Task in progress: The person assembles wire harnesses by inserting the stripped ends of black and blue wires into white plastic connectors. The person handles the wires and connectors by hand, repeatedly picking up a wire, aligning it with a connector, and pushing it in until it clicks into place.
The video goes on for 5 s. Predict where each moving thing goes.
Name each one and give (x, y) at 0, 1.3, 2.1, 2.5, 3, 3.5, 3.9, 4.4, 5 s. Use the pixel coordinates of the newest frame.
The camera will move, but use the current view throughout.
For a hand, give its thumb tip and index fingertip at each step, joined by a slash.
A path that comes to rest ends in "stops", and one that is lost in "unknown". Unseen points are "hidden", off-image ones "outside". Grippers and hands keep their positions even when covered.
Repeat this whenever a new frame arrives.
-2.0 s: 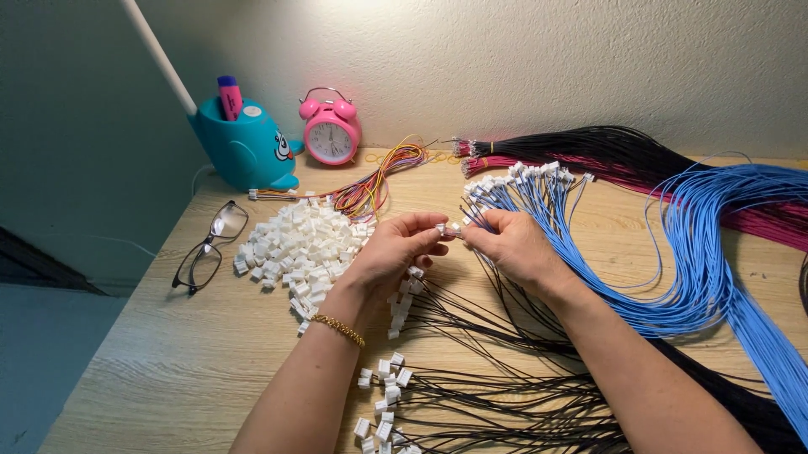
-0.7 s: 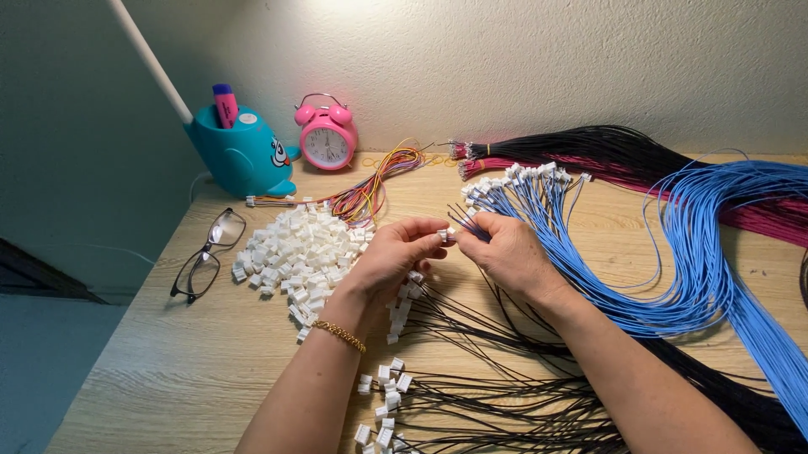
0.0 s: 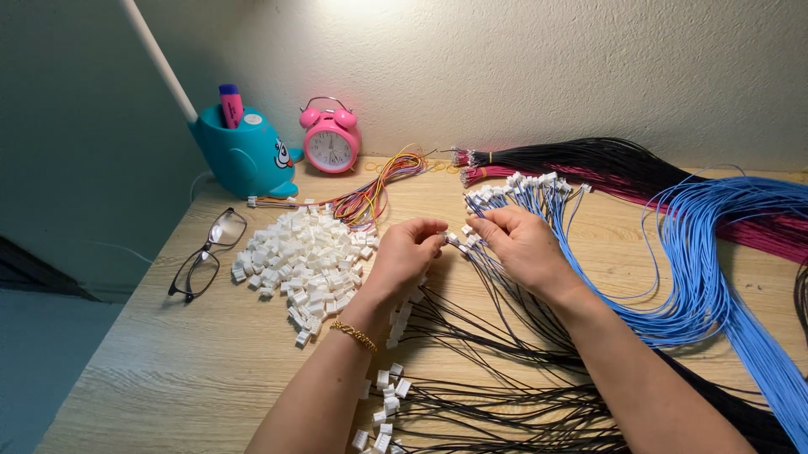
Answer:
white connector with black wire: hidden (417, 296) (415, 298) (426, 276) (441, 246) (442, 247) (444, 248) (450, 250) (453, 252)
small bunch of blue wires: (481, 216) (465, 255) (467, 254) (473, 246) (474, 242) (475, 241) (474, 242) (471, 245) (466, 236)
left hand: (443, 240)/(448, 226) (422, 281)/(427, 271) (429, 288)/(422, 277) (435, 262)/(439, 256) (436, 246)/(442, 234) (438, 245)/(443, 236) (440, 245)/(444, 237) (444, 246)/(448, 237) (453, 232)/(445, 220)
right hand: (475, 218)/(471, 226) (452, 273)/(458, 279) (456, 271)/(461, 276) (459, 266)/(466, 272) (460, 253)/(463, 251) (460, 250)/(466, 250) (459, 252)/(465, 252) (456, 253)/(463, 256) (462, 248)/(462, 248)

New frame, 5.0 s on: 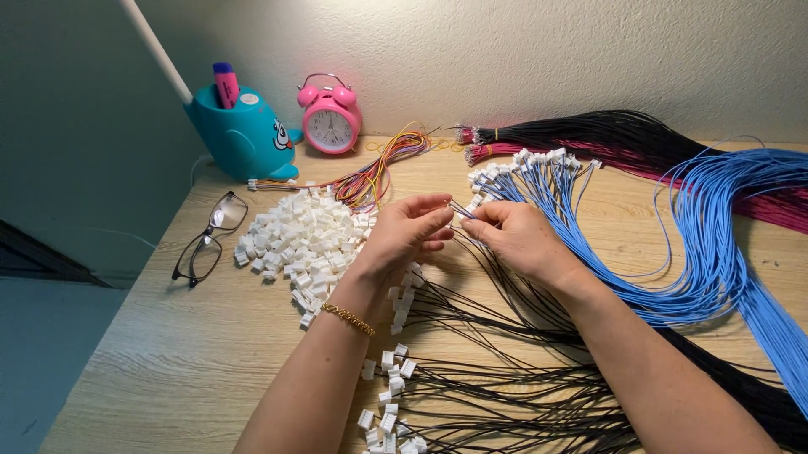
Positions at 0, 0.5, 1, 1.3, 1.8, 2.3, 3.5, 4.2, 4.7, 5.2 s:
white connector with black wire: hidden (418, 274) (418, 274) (419, 282) (415, 279) hidden (446, 241) stops
small bunch of blue wires: (470, 216) (479, 204) (464, 235) (470, 226) (469, 228) (473, 224) stops
left hand: (456, 211)/(448, 199) (446, 217)/(444, 210) (419, 284)/(424, 275) (409, 283)/(406, 287) (419, 282)/(417, 273) (436, 261)/(436, 255) (445, 246)/(452, 234) stops
right hand: (466, 228)/(465, 228) (467, 210)/(466, 213) (454, 251)/(460, 265) (466, 242)/(468, 256) (464, 244)/(468, 258) (461, 241)/(465, 254) (465, 242)/(472, 240) (462, 241)/(469, 240) stops

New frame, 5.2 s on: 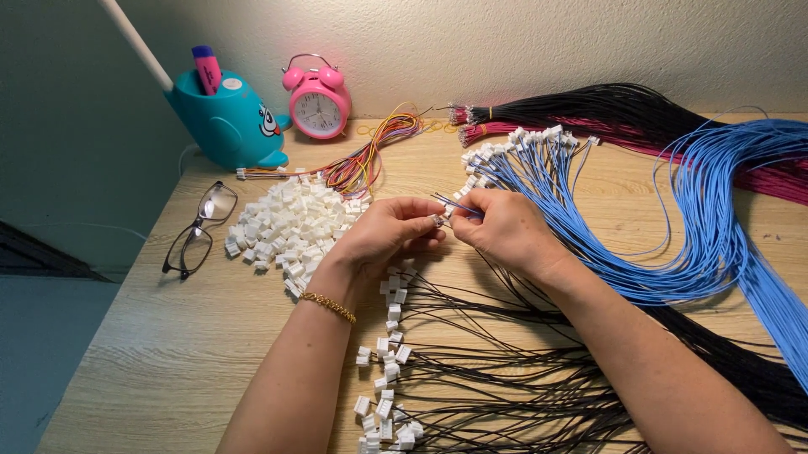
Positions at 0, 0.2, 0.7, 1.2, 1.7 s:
small bunch of blue wires: (470, 209) (467, 213) (462, 196) (452, 200) (461, 189)
left hand: (436, 227)/(443, 215) (439, 228)/(444, 215) (445, 220)/(450, 207) (435, 188)/(435, 183) (436, 191)/(432, 196)
right hand: (451, 224)/(458, 219) (448, 225)/(456, 222) (457, 204)/(455, 207) (453, 210)/(447, 211) (456, 195)/(454, 194)

